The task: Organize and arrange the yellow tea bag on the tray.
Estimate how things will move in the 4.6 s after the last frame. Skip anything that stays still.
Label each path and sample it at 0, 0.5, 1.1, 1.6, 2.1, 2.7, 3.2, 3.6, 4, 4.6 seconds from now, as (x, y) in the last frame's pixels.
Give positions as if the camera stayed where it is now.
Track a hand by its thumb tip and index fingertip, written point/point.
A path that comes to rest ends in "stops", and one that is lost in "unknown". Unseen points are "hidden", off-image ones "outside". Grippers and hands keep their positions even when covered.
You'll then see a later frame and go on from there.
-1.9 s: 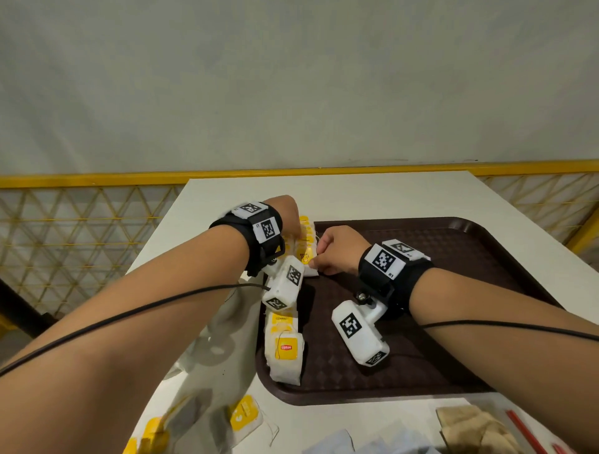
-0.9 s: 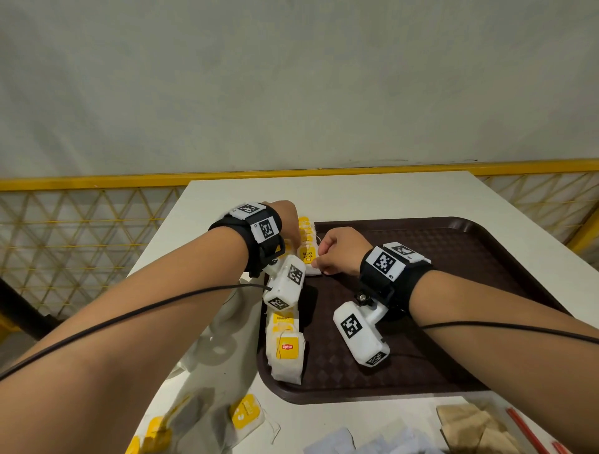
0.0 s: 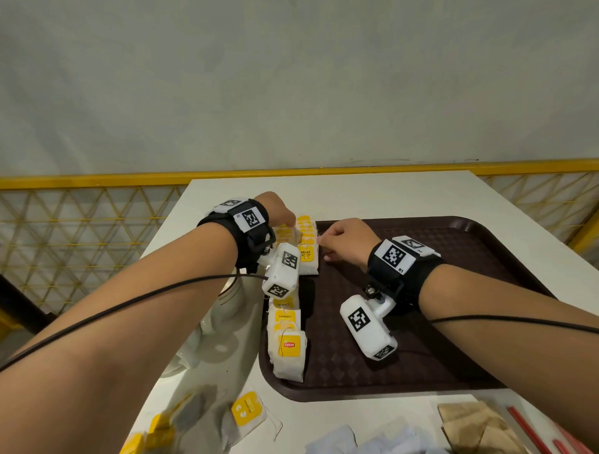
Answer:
left hand: (292, 223)/(279, 226) (274, 217)/(280, 219) (296, 211)/(291, 212) (296, 206)/(296, 208) (278, 211)/(279, 218) (287, 213)/(280, 215) (299, 224)/(287, 222) (297, 226)/(286, 223) (291, 223)/(285, 221) (297, 224)/(286, 224)
right hand: (317, 239)/(320, 247) (316, 240)/(311, 235) (322, 233)/(310, 228) (323, 234)/(312, 223) (328, 241)/(318, 233) (321, 234)/(312, 226) (313, 252)/(321, 247) (319, 252)/(319, 246) (316, 251)/(322, 251) (324, 234)/(311, 230)

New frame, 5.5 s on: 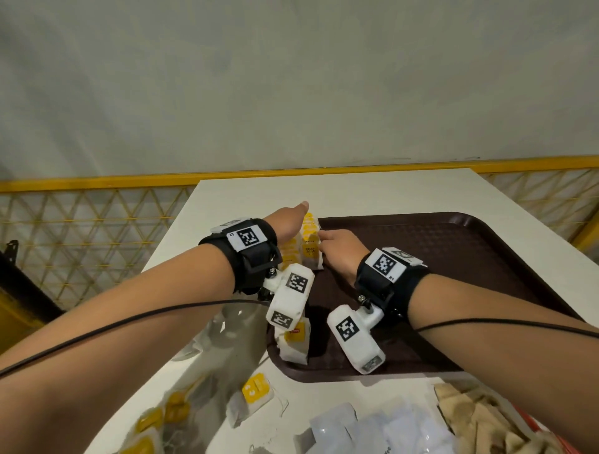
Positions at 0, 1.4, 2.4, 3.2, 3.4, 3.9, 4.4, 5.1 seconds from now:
white tea bag with yellow tag: hidden hidden (181, 440) outside (147, 397) (334, 332) (359, 341) (344, 373)
white tea bag with yellow tag: hidden hidden hidden outside (276, 441) (401, 418) (407, 384) (436, 393)
left hand: (306, 202)/(292, 216) (286, 260)/(293, 266) (269, 350)/(275, 350) outside (131, 407)/(129, 410) (327, 343)/(308, 338) (335, 363)/(333, 370) (333, 363)/(343, 363)
right hand: (318, 247)/(310, 238) (305, 315)/(282, 308) (290, 351)/(273, 327) outside (258, 426)/(243, 421) (374, 366)/(369, 362) (368, 364)/(371, 350) (389, 387)/(388, 351)

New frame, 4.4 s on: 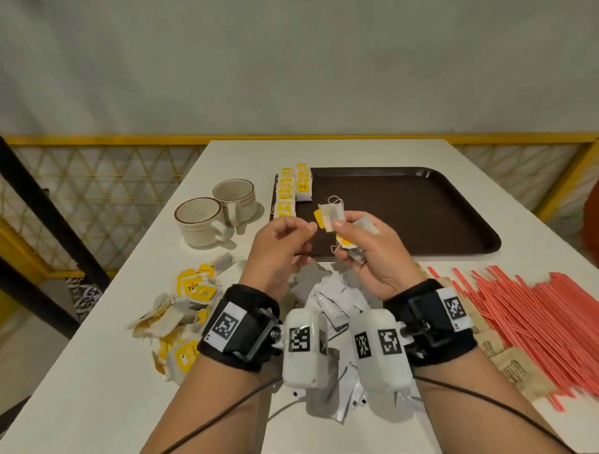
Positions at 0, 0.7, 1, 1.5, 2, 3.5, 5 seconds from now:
white tea bag with yellow tag: (329, 216) (319, 235) (320, 234) (329, 240) (330, 233) (338, 237) (313, 236)
white tea bag with yellow tag: (357, 236) (371, 233) (358, 242) (359, 239) (349, 247) (355, 251) (363, 260)
left hand: (313, 225)/(311, 227) (312, 225)/(317, 222) (314, 223)/(321, 219) (311, 219)/(312, 226) (325, 228)/(328, 240) (332, 235)/(334, 244) (310, 226)/(319, 214)
right hand: (333, 224)/(336, 219) (344, 232)/(345, 212) (334, 242)/(332, 223) (335, 238)/(333, 225) (326, 241)/(324, 243) (348, 216)/(340, 230) (335, 248)/(337, 247)

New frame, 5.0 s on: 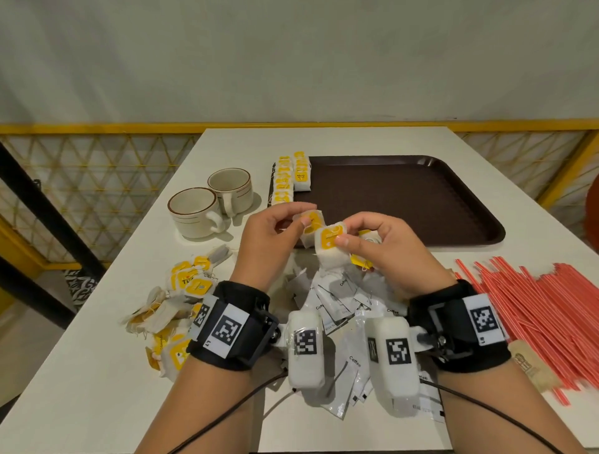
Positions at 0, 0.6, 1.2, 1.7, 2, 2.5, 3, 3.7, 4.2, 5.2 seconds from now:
white tea bag with yellow tag: (312, 227) (336, 229) (351, 240) (319, 229) (330, 224) (342, 226) (310, 210) (302, 213) (306, 216) (326, 235)
white tea bag with yellow tag: (364, 252) (366, 240) (359, 246) (355, 225) (351, 236) (356, 238) (358, 236) (350, 239) (340, 246) (347, 239)
left hand: (309, 216)/(318, 204) (323, 210)/(330, 204) (344, 240)/(344, 243) (315, 226)/(319, 215) (324, 225)/(326, 221) (346, 230)/(342, 219) (300, 207)/(297, 203) (291, 208)/(290, 204) (298, 212)/(297, 210) (327, 234)/(327, 228)
right hand: (335, 239)/(337, 238) (340, 222)/(350, 227) (352, 215)/(331, 212) (344, 222)/(343, 221) (329, 232)/(335, 232) (348, 212)/(340, 223) (358, 233)/(345, 211) (341, 233)/(348, 212) (344, 237)/(341, 215) (347, 230)/(346, 213)

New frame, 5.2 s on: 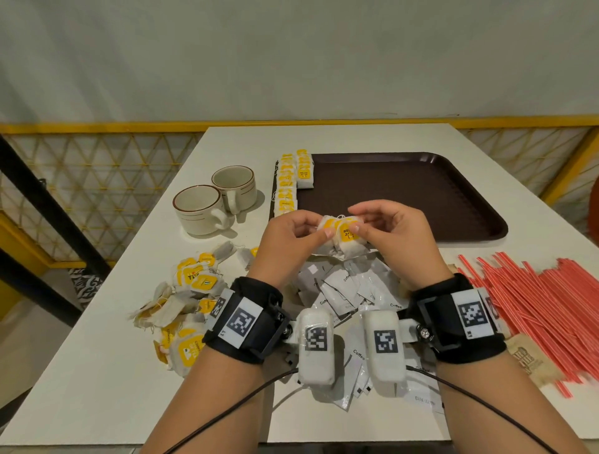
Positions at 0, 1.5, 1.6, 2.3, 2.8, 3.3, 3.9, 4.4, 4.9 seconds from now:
white tea bag with yellow tag: (329, 231) (308, 177) (308, 177) (305, 178) (305, 180) (307, 181) (307, 180) (306, 178) hidden
white tea bag with yellow tag: (350, 235) (310, 194) (310, 194) (310, 194) (310, 194) (310, 194) (310, 196) (308, 190) (311, 186)
left hand: (331, 230)/(331, 224) (297, 173)/(303, 171) (297, 171)/(302, 172) (299, 169)/(302, 168) (299, 169)/(302, 171) (300, 169)/(301, 167) (301, 173)/(296, 173) (296, 175)/(298, 174) (303, 182)/(299, 181)
right hand: (350, 226)/(349, 209) (327, 173)/(323, 170) (327, 178)/(325, 174) (321, 182)/(313, 180) (318, 185)/(314, 179) (316, 185)/(316, 176) (317, 180)/(315, 173) (314, 194)/(317, 187) (317, 193)/(319, 186)

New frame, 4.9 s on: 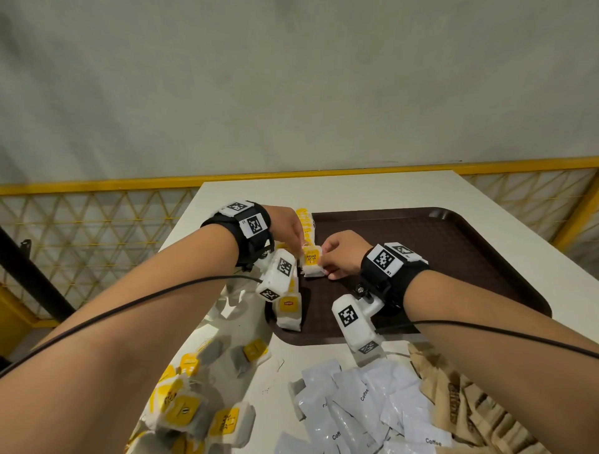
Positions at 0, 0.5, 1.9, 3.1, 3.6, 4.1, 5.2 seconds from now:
left hand: (303, 254)/(300, 252) (297, 246)/(293, 245) (298, 246)/(297, 246) (299, 247)/(286, 244) (287, 234)/(279, 233) (276, 224)/(277, 226) (296, 216)/(302, 219)
right hand: (321, 265)/(323, 259) (315, 279)/(323, 266) (319, 278)/(316, 275) (312, 282)/(317, 276) (316, 268)/(313, 257) (318, 252)/(312, 245) (314, 240)/(307, 239)

